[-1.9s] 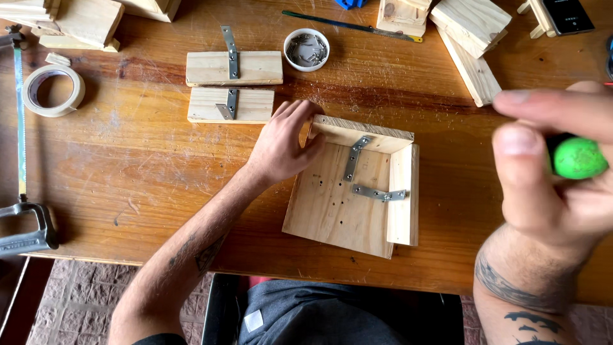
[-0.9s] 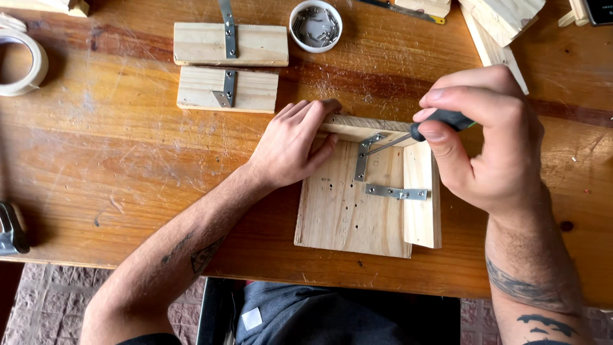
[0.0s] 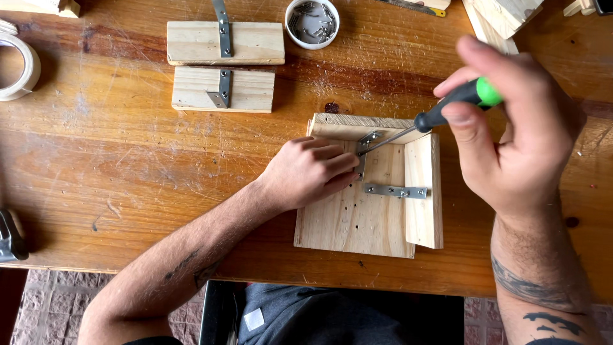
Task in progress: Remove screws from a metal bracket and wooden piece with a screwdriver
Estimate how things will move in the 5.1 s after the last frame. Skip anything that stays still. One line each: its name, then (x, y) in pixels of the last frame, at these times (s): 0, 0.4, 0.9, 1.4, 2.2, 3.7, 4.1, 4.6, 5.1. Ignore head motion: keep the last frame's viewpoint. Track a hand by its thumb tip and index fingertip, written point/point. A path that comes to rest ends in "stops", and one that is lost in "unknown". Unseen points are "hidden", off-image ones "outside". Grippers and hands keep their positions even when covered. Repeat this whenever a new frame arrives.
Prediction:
left hand: (357, 170)/(343, 168) (360, 177)/(348, 165) (358, 177)/(353, 154) stops
right hand: (453, 105)/(469, 48) (463, 110)/(501, 75) (501, 111)/(477, 87) (514, 85)/(486, 71) (498, 94)/(489, 71) (510, 82)/(505, 46) (504, 91)/(503, 61) (512, 87)/(496, 69) (498, 97)/(487, 78)

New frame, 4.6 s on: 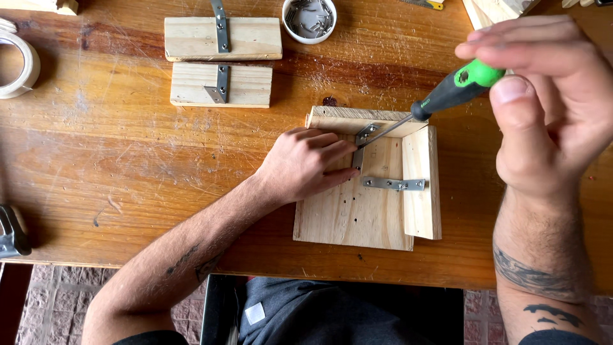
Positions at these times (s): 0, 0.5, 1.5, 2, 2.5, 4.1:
right hand: (505, 75)/(490, 58) (491, 85)/(481, 67) (489, 91)/(487, 64) (509, 81)/(490, 55) (484, 87)/(490, 65) (478, 101)/(494, 66)

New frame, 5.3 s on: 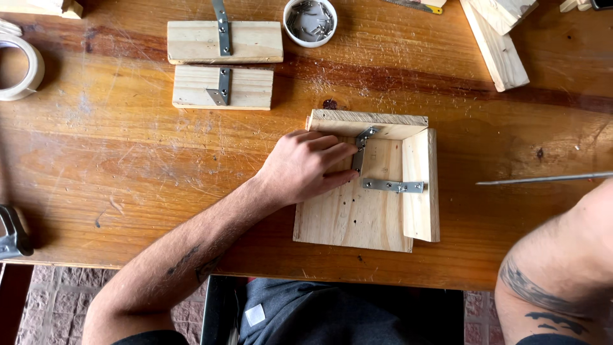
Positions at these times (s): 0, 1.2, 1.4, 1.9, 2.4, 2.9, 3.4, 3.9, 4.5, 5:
green and black screwdriver: (589, 175) (476, 174) (472, 130) (416, 21) (520, 92) (416, 146) (403, 149) (403, 149) (407, 154) (406, 155)
small metal screw: (361, 149) (360, 147) (359, 84) hidden hidden hidden hidden hidden hidden hidden
right hand: (581, 131)/(561, 102) (376, 145)/(374, 146) (370, 84)/(366, 83) (318, 22)/(316, 6) (500, 73)/(504, 72) (428, 125)/(436, 111) (412, 131)/(420, 116) (420, 152)/(444, 121) (463, 146)/(467, 112) (476, 138)/(443, 138)

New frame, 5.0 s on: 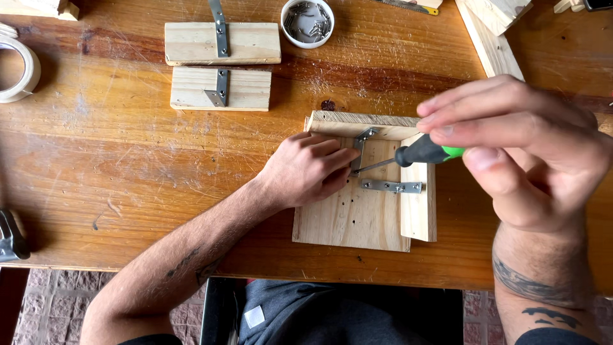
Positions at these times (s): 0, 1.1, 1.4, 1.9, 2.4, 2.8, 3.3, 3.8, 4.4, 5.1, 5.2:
right hand: (474, 139)/(442, 139) (455, 172)/(453, 150) (461, 162)/(468, 136) (475, 155)/(463, 135) (475, 147)/(464, 144) (455, 175)/(466, 164) (454, 174)/(473, 151) (474, 157)/(468, 147) (457, 171)/(469, 147) (467, 172)/(463, 156) (477, 155)/(470, 142)

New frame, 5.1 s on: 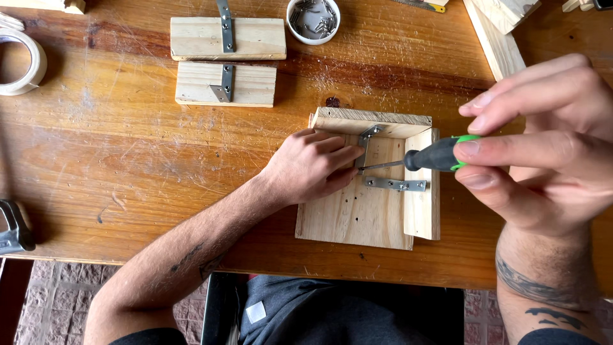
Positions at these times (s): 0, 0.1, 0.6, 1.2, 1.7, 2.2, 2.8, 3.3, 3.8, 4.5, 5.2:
right hand: (473, 169)/(470, 154) (484, 152)/(477, 139) (469, 165)/(466, 151) (485, 155)/(467, 152) (466, 168)/(469, 150) (481, 168)/(467, 154) (482, 159)/(462, 159) (457, 186)/(455, 164) (477, 182)/(448, 167) (452, 163)/(445, 148) (450, 178)/(439, 161)

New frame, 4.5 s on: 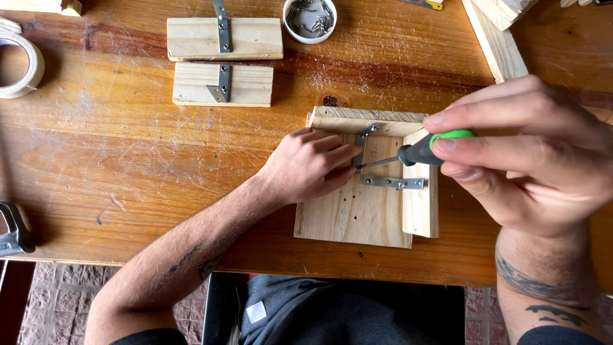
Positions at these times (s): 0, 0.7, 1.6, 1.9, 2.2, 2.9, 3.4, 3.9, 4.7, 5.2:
green and black screwdriver: (408, 155) (408, 163) (602, 190) (472, 155) (463, 156) (452, 153) (454, 153) (458, 164) (455, 161) (497, 158)
small metal screw: (359, 167) (360, 167) (358, 167) (357, 166) hidden hidden hidden hidden hidden (377, 157)
left hand: (353, 167)/(354, 152) (353, 167)/(354, 152) (352, 166)/(352, 152) (352, 167)/(348, 155) (351, 168)/(345, 158) (342, 163)/(341, 160) (340, 162)/(341, 160) (342, 161)/(345, 159) (343, 161)/(336, 163) (342, 159)/(355, 153)
right hand: (447, 161)/(440, 146) (446, 175)/(434, 159) (555, 166)/(554, 137) (367, 160)/(380, 158) (364, 165)/(376, 164) (366, 168)/(371, 167) (365, 172)/(369, 169) (362, 171)/(372, 167) (375, 172)/(367, 162) (383, 157)/(395, 157)

